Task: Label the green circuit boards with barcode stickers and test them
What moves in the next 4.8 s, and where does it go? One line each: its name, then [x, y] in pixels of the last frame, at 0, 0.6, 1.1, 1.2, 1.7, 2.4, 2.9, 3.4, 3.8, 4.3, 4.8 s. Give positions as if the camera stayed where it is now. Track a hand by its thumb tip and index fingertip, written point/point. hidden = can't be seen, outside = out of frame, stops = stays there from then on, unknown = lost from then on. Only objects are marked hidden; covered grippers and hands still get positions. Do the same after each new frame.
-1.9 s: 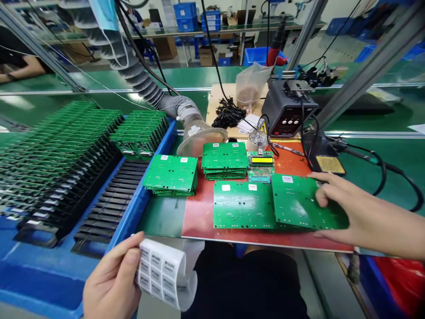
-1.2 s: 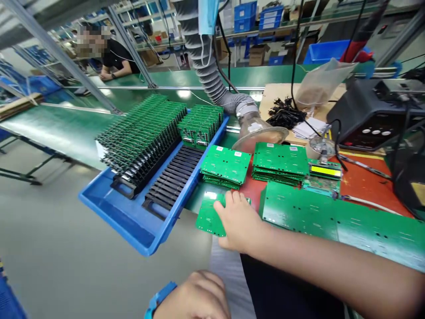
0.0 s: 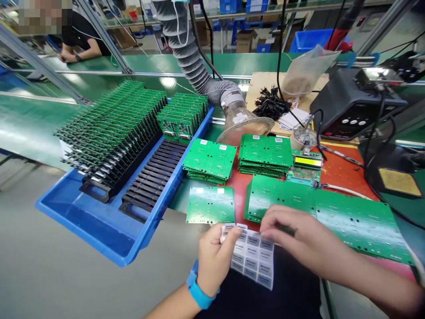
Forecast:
barcode sticker sheet: [251, 255] [273, 250] [273, 240] [280, 243] [320, 282] [333, 288] [324, 298] [224, 272] outside [226, 252] [256, 253]
green circuit board: [359, 225] [359, 225] [359, 225] [359, 225] [359, 225] [359, 225] [351, 219] [275, 201] [203, 209] [209, 202] [209, 202]
left hand: [235, 226]/[236, 238] [263, 231]/[268, 233] [257, 223]/[266, 219] [261, 225]/[272, 227] [307, 251]/[300, 269] [326, 262]/[310, 270] [301, 272]/[304, 273] [205, 256]/[212, 244] outside/[181, 288] [215, 235]/[214, 226] [240, 226]/[242, 231]
right hand: [265, 223]/[268, 234] [279, 173]/[281, 163] [302, 186]/[298, 180] [299, 196]/[291, 189] [337, 193]/[336, 201] [378, 197]/[364, 186] [376, 256]/[395, 239] [286, 224]/[292, 209] [206, 233]/[206, 208] [228, 245]/[232, 244] [259, 236]/[256, 230]

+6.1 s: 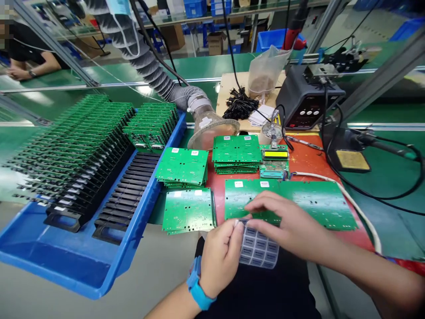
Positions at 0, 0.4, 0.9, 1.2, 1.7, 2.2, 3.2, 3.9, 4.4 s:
barcode sticker sheet: [258, 246] [292, 273] [306, 270] [307, 267] [234, 276] [235, 267] [236, 252] [249, 242] [262, 244]
green circuit board: [319, 205] [319, 205] [319, 205] [319, 205] [260, 199] [187, 215] [187, 211] stops
left hand: [240, 225]/[248, 236] [280, 246]/[276, 261] [294, 246]/[286, 258] [292, 244]/[288, 257] [205, 255]/[208, 240] unknown
right hand: [251, 219]/[248, 216] [298, 182]/[302, 188] [323, 175]/[315, 170] [323, 189]/[322, 184] [275, 225]/[278, 206] [192, 241]/[187, 213] [240, 220]/[244, 228] [263, 180]/[257, 175] [252, 220]/[250, 217]

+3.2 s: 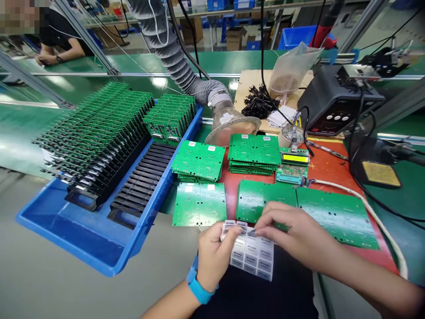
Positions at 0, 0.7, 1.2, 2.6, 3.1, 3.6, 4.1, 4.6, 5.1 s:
barcode sticker sheet: [251, 252] [263, 244] [279, 248] [279, 262] [267, 281] [207, 305] [241, 256] [254, 254] [265, 249]
green circuit board: [335, 217] [335, 217] [335, 217] [332, 215] [264, 204] [192, 207] [198, 203] stops
left hand: [237, 226]/[238, 236] [253, 226]/[258, 227] [259, 227]/[265, 235] [258, 236]/[262, 228] [259, 306]/[247, 258] [207, 312]/[215, 297] [231, 243]/[233, 235] [241, 230]/[240, 241] [254, 231]/[260, 230]
right hand: [259, 220]/[262, 229] [283, 182]/[275, 176] [271, 222]/[269, 219] [343, 236]/[358, 223] [274, 228]/[278, 211] [197, 229]/[195, 204] [248, 239]/[246, 249] [267, 222]/[270, 232] [258, 184]/[257, 179]

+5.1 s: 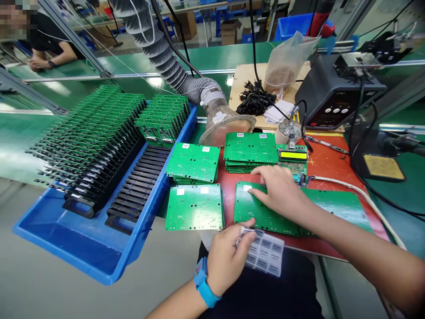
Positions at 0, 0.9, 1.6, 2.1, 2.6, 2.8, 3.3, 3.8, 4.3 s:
barcode sticker sheet: [263, 253] [275, 248] [323, 283] [326, 275] [270, 286] [231, 267] outside [220, 258] [254, 257]
green circuit board: [335, 213] [335, 213] [335, 213] [335, 213] [328, 211] [262, 205] [183, 216] [190, 208] [190, 208]
left hand: [251, 234]/[257, 233] [256, 230]/[258, 246] [311, 253]/[302, 261] [308, 247]/[309, 256] [241, 259]/[253, 254] [227, 279]/[213, 245] outside/[197, 318] [213, 246]/[210, 235] [240, 236]/[240, 245]
right hand: [254, 185]/[253, 180] [264, 228]/[264, 233] [308, 192]/[308, 192] [343, 191]/[332, 187] [338, 237]/[345, 221] [272, 228]/[275, 213] [196, 240]/[190, 208] [229, 242]/[227, 240] [260, 241]/[258, 243]

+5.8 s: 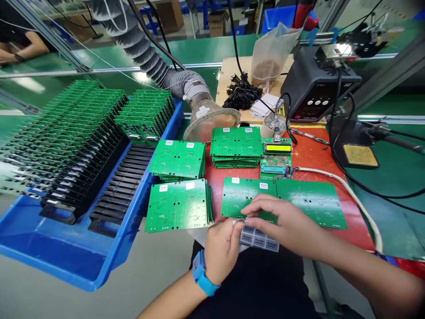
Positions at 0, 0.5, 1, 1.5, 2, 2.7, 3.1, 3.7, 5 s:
barcode sticker sheet: [258, 237] [281, 247] [302, 260] [302, 264] [232, 295] [220, 255] [247, 250] [253, 239] [264, 238]
green circuit board: [311, 203] [311, 203] [311, 203] [309, 202] [243, 200] [172, 203] stops
left hand: [238, 222]/[239, 239] [268, 226]/[263, 244] [295, 241]/[284, 252] [287, 248]/[291, 255] [211, 294]/[223, 290] [214, 250]/[212, 241] [230, 232]/[237, 237] [236, 224]/[238, 234] [244, 224]/[245, 245]
right hand: [249, 219]/[244, 217] [291, 189]/[292, 196] [317, 176]/[313, 167] [324, 222]/[331, 207] [258, 219]/[258, 204] [206, 229]/[199, 200] [252, 237]/[249, 246] [247, 187]/[249, 193] [281, 190]/[280, 195]

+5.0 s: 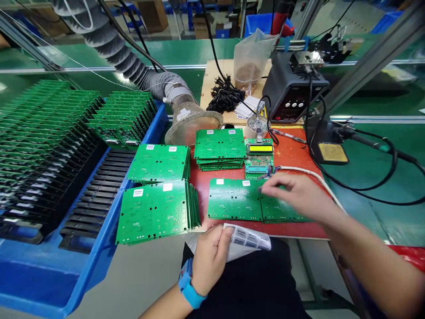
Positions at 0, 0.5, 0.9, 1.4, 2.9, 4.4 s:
barcode sticker sheet: [247, 239] [243, 229] [246, 239] [226, 272] [253, 233] [240, 236]
green circuit board: [289, 200] [289, 200] [289, 200] [282, 198] [153, 212] [153, 212]
left hand: [228, 228]/[229, 249] [231, 221]/[237, 218] [226, 233]/[228, 217] [220, 279]/[211, 261] [230, 226]/[237, 220] [234, 228]/[237, 230]
right hand: [261, 191]/[262, 195] [285, 179]/[281, 168] [298, 184]/[291, 178] [283, 220]/[289, 202] [268, 225]/[277, 241] [220, 184]/[221, 184]

